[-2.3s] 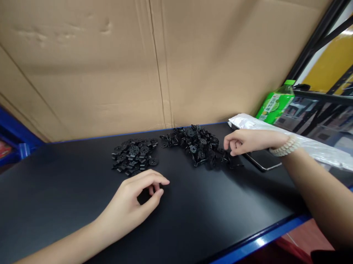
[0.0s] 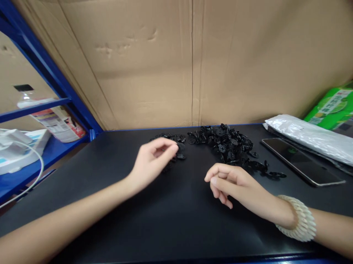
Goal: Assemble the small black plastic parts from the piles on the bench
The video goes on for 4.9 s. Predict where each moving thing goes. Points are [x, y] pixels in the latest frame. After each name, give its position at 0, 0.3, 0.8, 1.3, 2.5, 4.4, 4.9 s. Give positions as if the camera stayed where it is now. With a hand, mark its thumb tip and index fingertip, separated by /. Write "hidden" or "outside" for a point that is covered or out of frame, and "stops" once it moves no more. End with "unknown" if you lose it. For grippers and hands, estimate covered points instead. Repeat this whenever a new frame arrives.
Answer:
black plastic clip: [276, 175] [276, 175] hidden hidden [204, 189] hidden hidden
left hand: [178, 147]/[177, 149] [159, 136]/[159, 137] [197, 194]/[210, 190] [196, 189]/[207, 188] [204, 187]/[199, 177] [172, 150]/[178, 146] [195, 181]/[196, 156]
right hand: [208, 180]/[207, 185] [209, 181]/[208, 188] [227, 178]/[231, 182] [269, 161]/[263, 163] [203, 185]/[208, 194] unknown

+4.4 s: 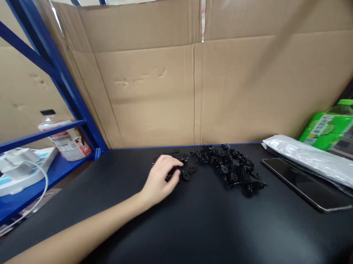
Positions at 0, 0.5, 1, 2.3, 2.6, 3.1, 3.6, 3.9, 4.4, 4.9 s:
black plastic clip: hidden hidden hidden [212, 207] [211, 202] [210, 204] [208, 198] [170, 159] hidden hidden
left hand: [178, 171]/[183, 167] [202, 205]/[201, 177] [201, 205]/[210, 202] [220, 225]/[208, 194] [215, 205]/[209, 194] [212, 195]/[211, 203] [209, 188]/[205, 194] [174, 154]/[174, 157] [208, 190]/[206, 176] [213, 181]/[213, 167]

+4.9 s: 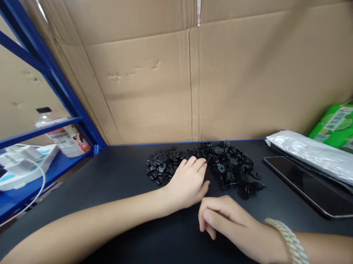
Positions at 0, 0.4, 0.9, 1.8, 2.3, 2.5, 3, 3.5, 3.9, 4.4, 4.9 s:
black plastic clip: hidden [200, 191] [204, 195] [202, 208] [196, 199] [172, 159] hidden hidden hidden hidden hidden
black plastic clip: hidden hidden hidden hidden hidden hidden hidden hidden [201, 191] [199, 194] [202, 200]
left hand: [207, 181]/[208, 166] [193, 202]/[202, 201] [196, 207]/[205, 213] [201, 205]/[198, 219] [194, 188]/[194, 188] [172, 155]/[175, 156] [180, 168]/[186, 166] [198, 164]/[200, 156] [196, 191]/[196, 189] [196, 192]/[194, 192] [200, 193]/[194, 206]
right hand: [201, 211]/[205, 235] [203, 192]/[206, 201] [197, 198]/[209, 208] [201, 193]/[214, 220] [199, 192]/[207, 220] [199, 194]/[204, 219] [198, 195]/[205, 222] [201, 198]/[209, 225] [207, 182]/[208, 201] [200, 188]/[208, 211] [202, 190]/[211, 213]

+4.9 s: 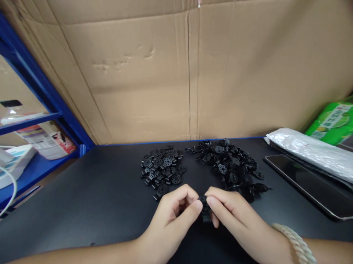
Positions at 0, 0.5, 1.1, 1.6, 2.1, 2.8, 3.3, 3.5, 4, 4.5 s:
black plastic clip: [205, 208] [205, 208] [160, 150] hidden hidden hidden hidden hidden hidden hidden
black plastic clip: [191, 150] [191, 150] [191, 150] [191, 150] [197, 169] [209, 209] [206, 204] [206, 206] [208, 214] [195, 189]
left hand: [203, 201]/[196, 216] [202, 200]/[198, 214] [165, 147]/[161, 153] [167, 152]/[169, 152] unknown
right hand: [205, 197]/[216, 223] [205, 198]/[220, 221] [206, 194]/[207, 221] [204, 197]/[209, 227] [204, 198]/[209, 224] [196, 214]/[199, 221] [206, 192]/[215, 223] [205, 195]/[214, 225] [205, 198]/[220, 223] [203, 202]/[212, 226]

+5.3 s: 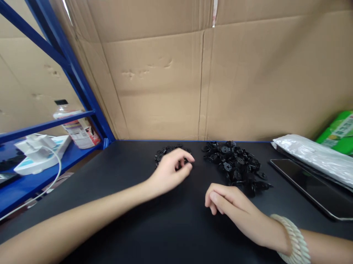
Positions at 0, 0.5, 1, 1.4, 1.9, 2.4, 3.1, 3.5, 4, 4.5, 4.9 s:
black plastic clip: hidden hidden [234, 179] [214, 196] [217, 201] [219, 204] [170, 155] hidden hidden hidden hidden
black plastic clip: hidden hidden hidden hidden hidden hidden hidden hidden hidden [255, 149] [214, 199]
left hand: [187, 165]/[191, 162] [202, 201]/[210, 202] [204, 199]/[212, 200] [209, 189]/[207, 190] [215, 197]/[211, 197] [217, 198]/[212, 206] [173, 149]/[170, 153] [191, 178]/[197, 176] [206, 213]/[216, 219] [209, 215]/[219, 218] [218, 204]/[212, 202]
right hand: [208, 190]/[211, 211] [243, 160]/[244, 163] [240, 180]/[239, 183] [224, 199]/[221, 200] [216, 194]/[222, 192] [219, 194]/[226, 198] [217, 193]/[217, 198] [221, 190]/[221, 198] [257, 151]/[260, 156] [257, 145]/[259, 151] [220, 196]/[216, 199]

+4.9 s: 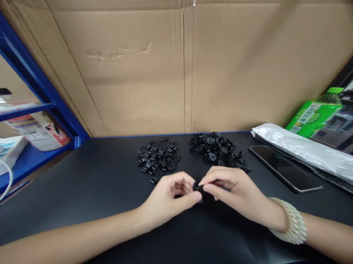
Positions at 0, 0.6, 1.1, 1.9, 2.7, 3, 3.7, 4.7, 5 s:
black plastic clip: hidden hidden hidden hidden hidden [231, 146] [202, 184] [193, 195] [152, 153]
left hand: [202, 195]/[196, 193] [202, 191]/[196, 198] [192, 182]/[191, 186] [184, 194]/[195, 190] [187, 201]/[198, 197] [187, 202]/[197, 198] [198, 197]/[199, 185] [191, 185]/[189, 191] [157, 147]/[156, 149]
right hand: [203, 187]/[200, 190] [200, 188]/[206, 198] [200, 186]/[201, 198] [200, 198]/[198, 204] [232, 159]/[232, 164] [232, 144]/[232, 147] [210, 176]/[211, 181] [199, 192]/[200, 204] [201, 195]/[201, 211]

